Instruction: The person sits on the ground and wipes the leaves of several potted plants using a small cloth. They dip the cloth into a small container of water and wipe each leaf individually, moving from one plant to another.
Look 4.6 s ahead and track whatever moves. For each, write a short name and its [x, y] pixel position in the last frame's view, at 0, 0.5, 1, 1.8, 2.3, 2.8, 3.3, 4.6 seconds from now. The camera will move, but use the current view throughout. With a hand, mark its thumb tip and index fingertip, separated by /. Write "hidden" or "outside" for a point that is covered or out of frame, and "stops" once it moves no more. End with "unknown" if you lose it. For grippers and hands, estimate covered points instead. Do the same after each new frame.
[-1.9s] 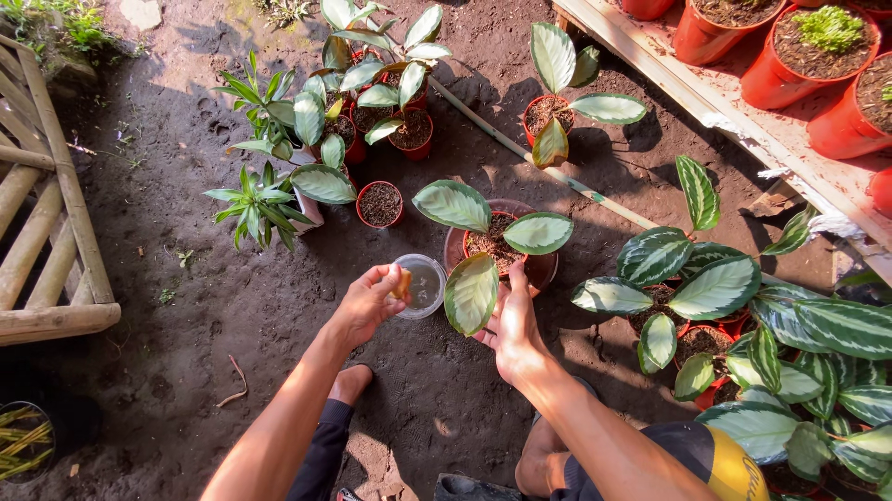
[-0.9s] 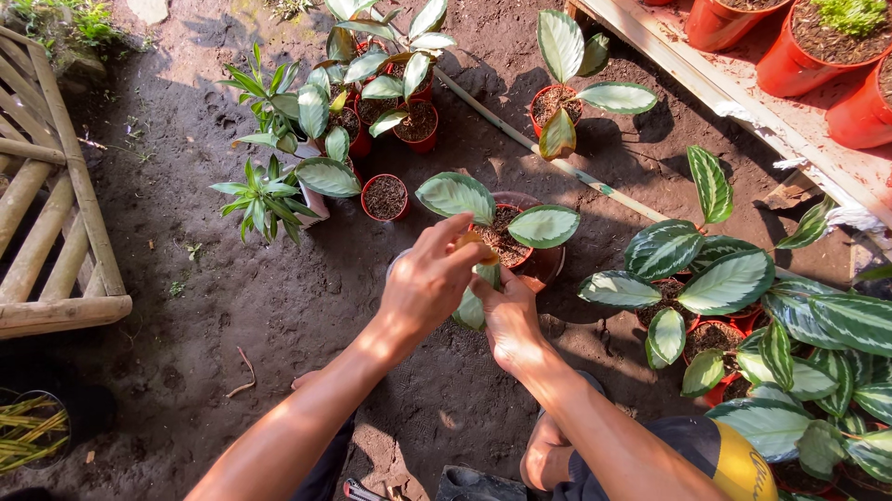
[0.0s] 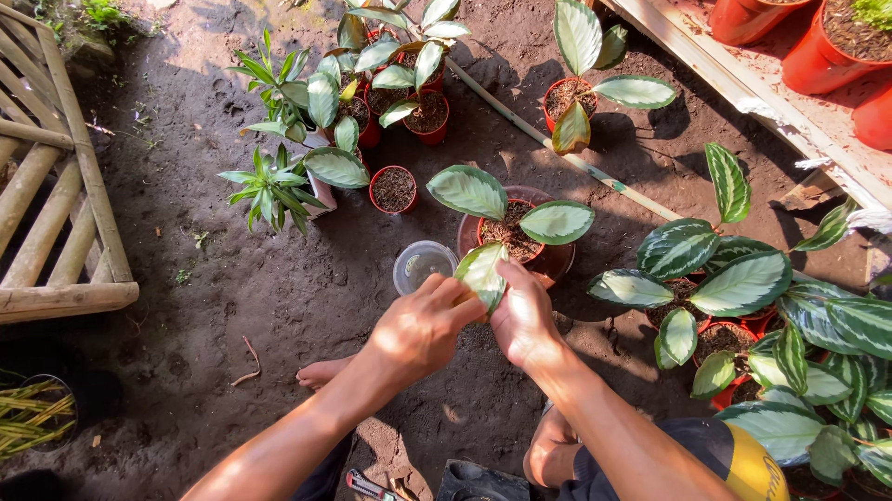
left hand: [458, 322]/[482, 311] [462, 273]/[485, 259] [479, 266]/[497, 254] [489, 269]/[499, 254] [465, 332]/[479, 324] [490, 270]/[500, 258] [473, 320]/[496, 302] [464, 267]/[475, 248]
right hand: [504, 260]/[487, 253] [497, 269]/[488, 251] [499, 266]/[486, 247] [522, 257]/[496, 246] [510, 255]/[487, 250] [510, 263]/[487, 248] [527, 257]/[482, 248] [504, 271]/[488, 249]

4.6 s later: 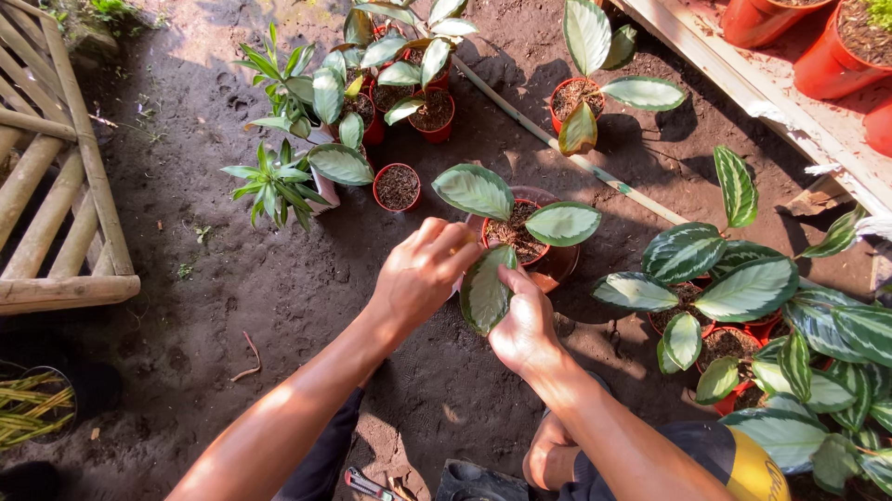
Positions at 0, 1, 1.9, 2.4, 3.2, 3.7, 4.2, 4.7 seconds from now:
small orange cloth: hidden hidden [495, 250] [484, 265] stops
left hand: [466, 262]/[478, 243] [492, 277]/[514, 258] [468, 277]/[489, 265] [454, 292]/[480, 285] [498, 313]/[517, 297] [456, 300]/[481, 295] [498, 304]/[513, 287] [456, 314]/[483, 307]
right hand: [506, 266]/[490, 245] [511, 266]/[489, 255] [509, 261]/[488, 251] [506, 264]/[491, 250] [542, 248]/[489, 240] [508, 259]/[494, 245] [539, 253]/[487, 243] [511, 259]/[487, 242]

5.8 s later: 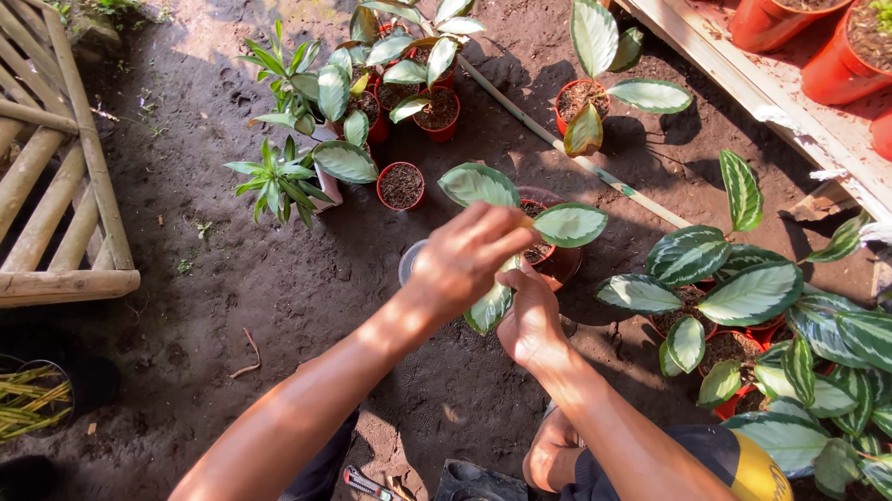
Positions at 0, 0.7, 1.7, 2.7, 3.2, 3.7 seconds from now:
small orange cloth: hidden hidden hidden hidden [453, 281] [438, 266]
left hand: [510, 271]/[523, 242] [503, 309]/[522, 289] [479, 340]/[500, 320] [445, 278]/[450, 279] [455, 284]/[448, 260] [438, 270]/[436, 256]
right hand: [506, 269]/[499, 245] [544, 263]/[494, 239] [515, 270]/[493, 240] [485, 279]/[501, 249] [484, 300]/[507, 252] [556, 273]/[548, 249]

